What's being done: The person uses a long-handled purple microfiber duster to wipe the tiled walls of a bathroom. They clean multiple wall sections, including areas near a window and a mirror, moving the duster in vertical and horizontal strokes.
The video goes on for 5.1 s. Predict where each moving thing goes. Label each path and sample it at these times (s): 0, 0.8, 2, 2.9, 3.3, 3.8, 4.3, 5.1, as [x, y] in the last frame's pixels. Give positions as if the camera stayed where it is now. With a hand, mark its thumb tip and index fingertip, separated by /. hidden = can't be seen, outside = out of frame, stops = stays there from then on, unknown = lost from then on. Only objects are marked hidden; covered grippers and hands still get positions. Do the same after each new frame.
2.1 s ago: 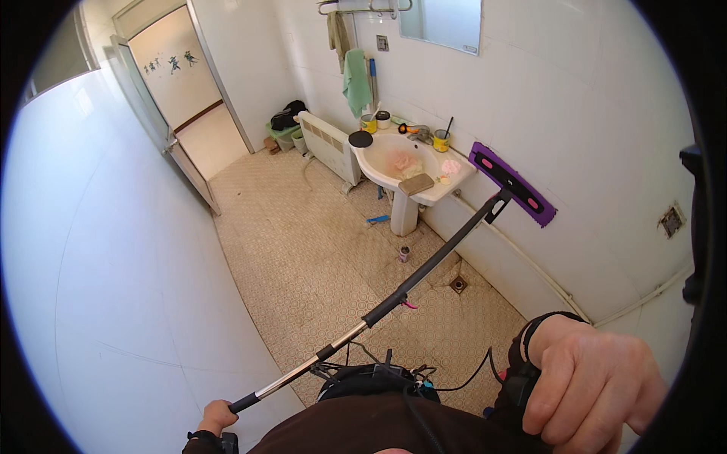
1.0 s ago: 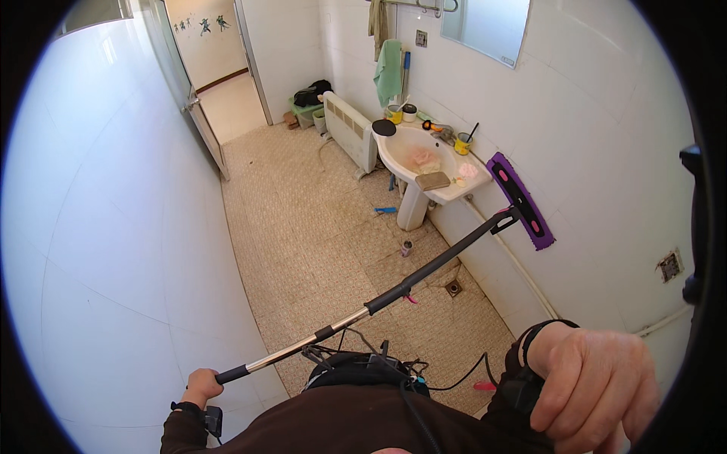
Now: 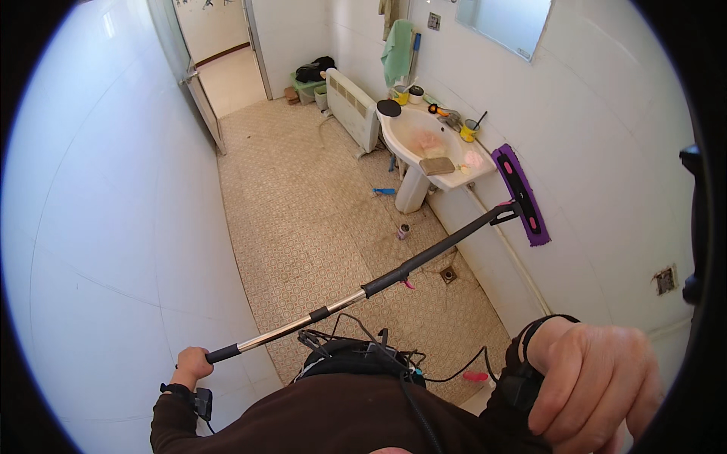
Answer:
long-handled purple microfiber duster: [401, 274] [400, 277] [404, 279] [395, 239] [340, 160] [280, 120] [249, 82] outside
left hand: [206, 364]/[207, 361] [206, 367]/[206, 363] [200, 382]/[200, 381] [253, 371]/[252, 368] [270, 338]/[267, 335] [265, 299]/[262, 298] [230, 238]/[225, 236] [227, 100]/[225, 100]

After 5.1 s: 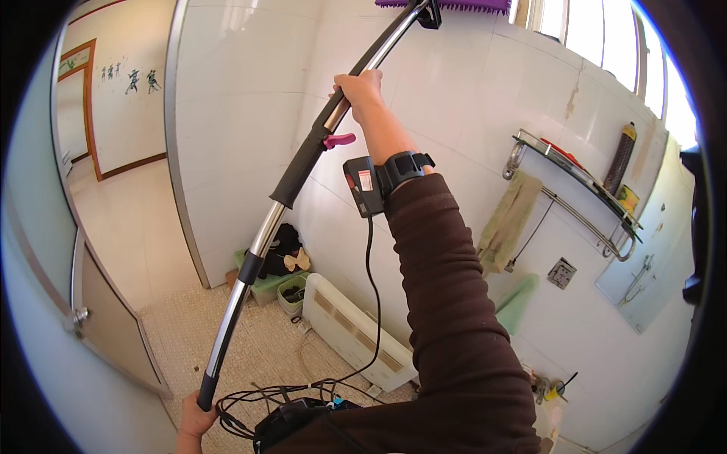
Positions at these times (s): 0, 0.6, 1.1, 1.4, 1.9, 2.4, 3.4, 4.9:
long-handled purple microfiber duster: [318, 138] [283, 211] [251, 324] [263, 345] [285, 210] [264, 313] [269, 193] [296, 125]
left hand: [217, 410]/[210, 406] [186, 390]/[179, 388] [145, 448]/[144, 444] outside/[153, 452] [199, 390]/[196, 387] outside [212, 369]/[206, 370] [214, 251]/[212, 248]
right hand: [337, 88]/[362, 81] [322, 141]/[351, 140] [277, 274]/[297, 272] [283, 301]/[301, 299] [312, 153]/[334, 151] [279, 263]/[300, 257] [287, 140]/[303, 138] [289, 102]/[298, 103]

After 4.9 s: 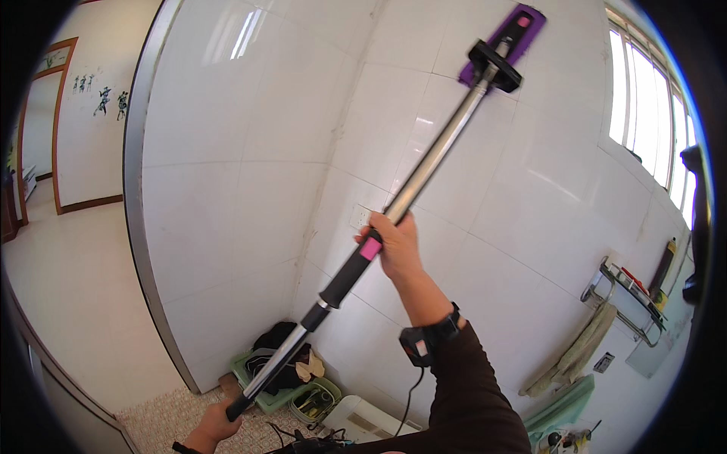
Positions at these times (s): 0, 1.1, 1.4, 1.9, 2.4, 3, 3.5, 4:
long-handled purple microfiber duster: [371, 245] [369, 89] [406, 71] [573, 49] [491, 10] outside outside outside
left hand: [241, 418]/[235, 411] [275, 367]/[258, 355] [292, 360]/[275, 341] [318, 392]/[319, 305] [321, 331]/[307, 270] [338, 283]/[330, 170] [389, 213]/[400, 130] [370, 209]/[357, 136]
right hand: [375, 212]/[384, 211] [341, 73]/[352, 92] [373, 77]/[376, 82] [536, 47]/[533, 54] [443, 35]/[455, 43] [426, 20]/[428, 26] [518, 10]/[516, 16] [438, 1]/[439, 6]

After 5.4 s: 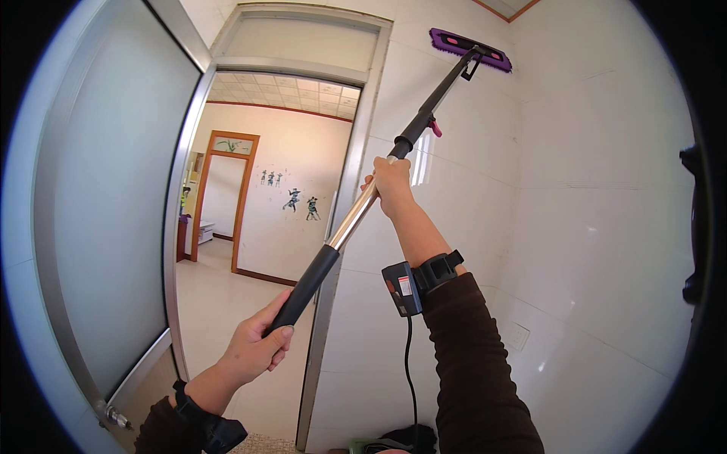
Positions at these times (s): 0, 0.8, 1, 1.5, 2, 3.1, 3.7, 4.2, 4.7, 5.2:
long-handled purple microfiber duster: [425, 117] [391, 65] [419, 47] [509, 82] [530, 88] [499, 59] [547, 95] [528, 128] [457, 234] [471, 210]
left hand: [290, 332]/[286, 291] [303, 272]/[285, 223] [302, 207]/[287, 147] [446, 189]/[432, 140] [481, 172]/[466, 140] [457, 180]/[444, 119] [518, 181]/[509, 158] [470, 296]/[449, 248] outside/[302, 424] [342, 445]/[330, 443]
right hand: [376, 160]/[387, 163] [324, 147]/[358, 126] [406, 166]/[426, 145] [424, 113]/[439, 111] [460, 110]/[478, 107] [426, 90]/[440, 83] [495, 127]/[499, 118] [466, 165]/[483, 163] [396, 284]/[416, 279] [414, 263]/[432, 255]

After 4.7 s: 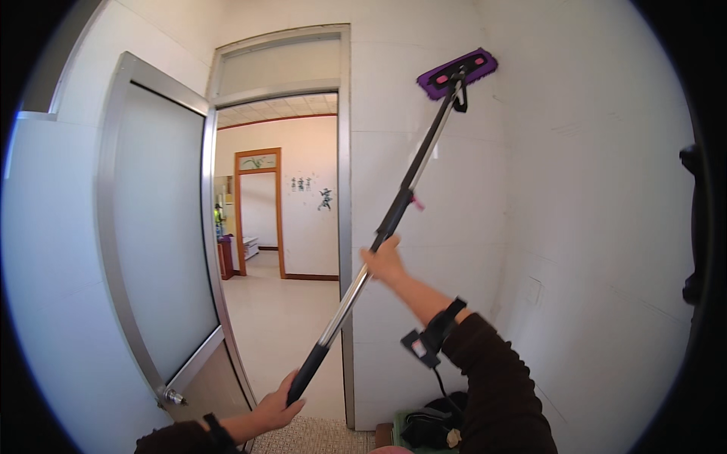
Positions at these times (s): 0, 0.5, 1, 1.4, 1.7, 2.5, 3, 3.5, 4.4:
long-handled purple microfiber duster: [404, 197] [407, 173] [422, 188] [395, 282] [359, 366] [378, 309] [391, 186] [326, 385] [358, 186]
left hand: [303, 404]/[292, 374] [315, 389]/[309, 389] [338, 382]/[332, 390] [297, 453]/outside outside outside [326, 390]/[320, 398] outside [321, 394]/[308, 399]
right hand: [361, 251]/[384, 245] [369, 230]/[391, 221] [409, 195]/[429, 188] [382, 285]/[404, 276] [340, 368]/[361, 367] [360, 315]/[381, 308] [379, 198]/[399, 196] [303, 399]/[323, 384] [351, 185]/[369, 179]

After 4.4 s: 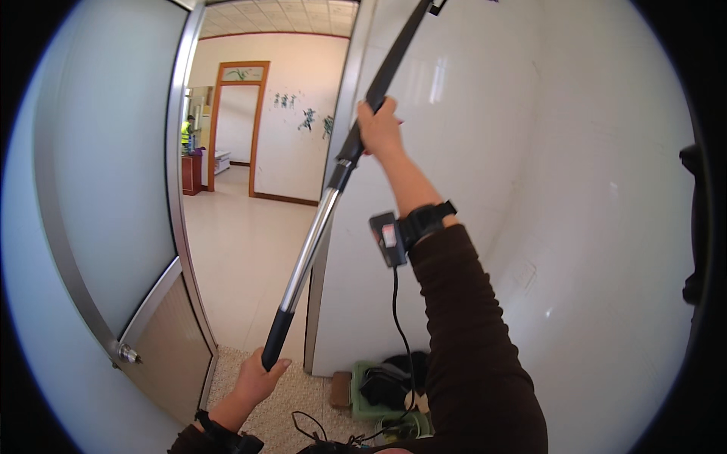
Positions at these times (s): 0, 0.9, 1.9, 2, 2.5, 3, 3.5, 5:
long-handled purple microfiber duster: [373, 106] [329, 261] [286, 401] [283, 409] outside [280, 435] [267, 445] outside
left hand: [288, 362]/[273, 365] [244, 450]/outside outside outside unknown
right hand: [362, 103]/[383, 101] [368, 146]/[386, 152] [331, 302]/[349, 296] [327, 316]/[346, 311] [310, 396]/[334, 390] [312, 351]/[333, 344] [294, 365]/[315, 359] [300, 378]/[318, 377]

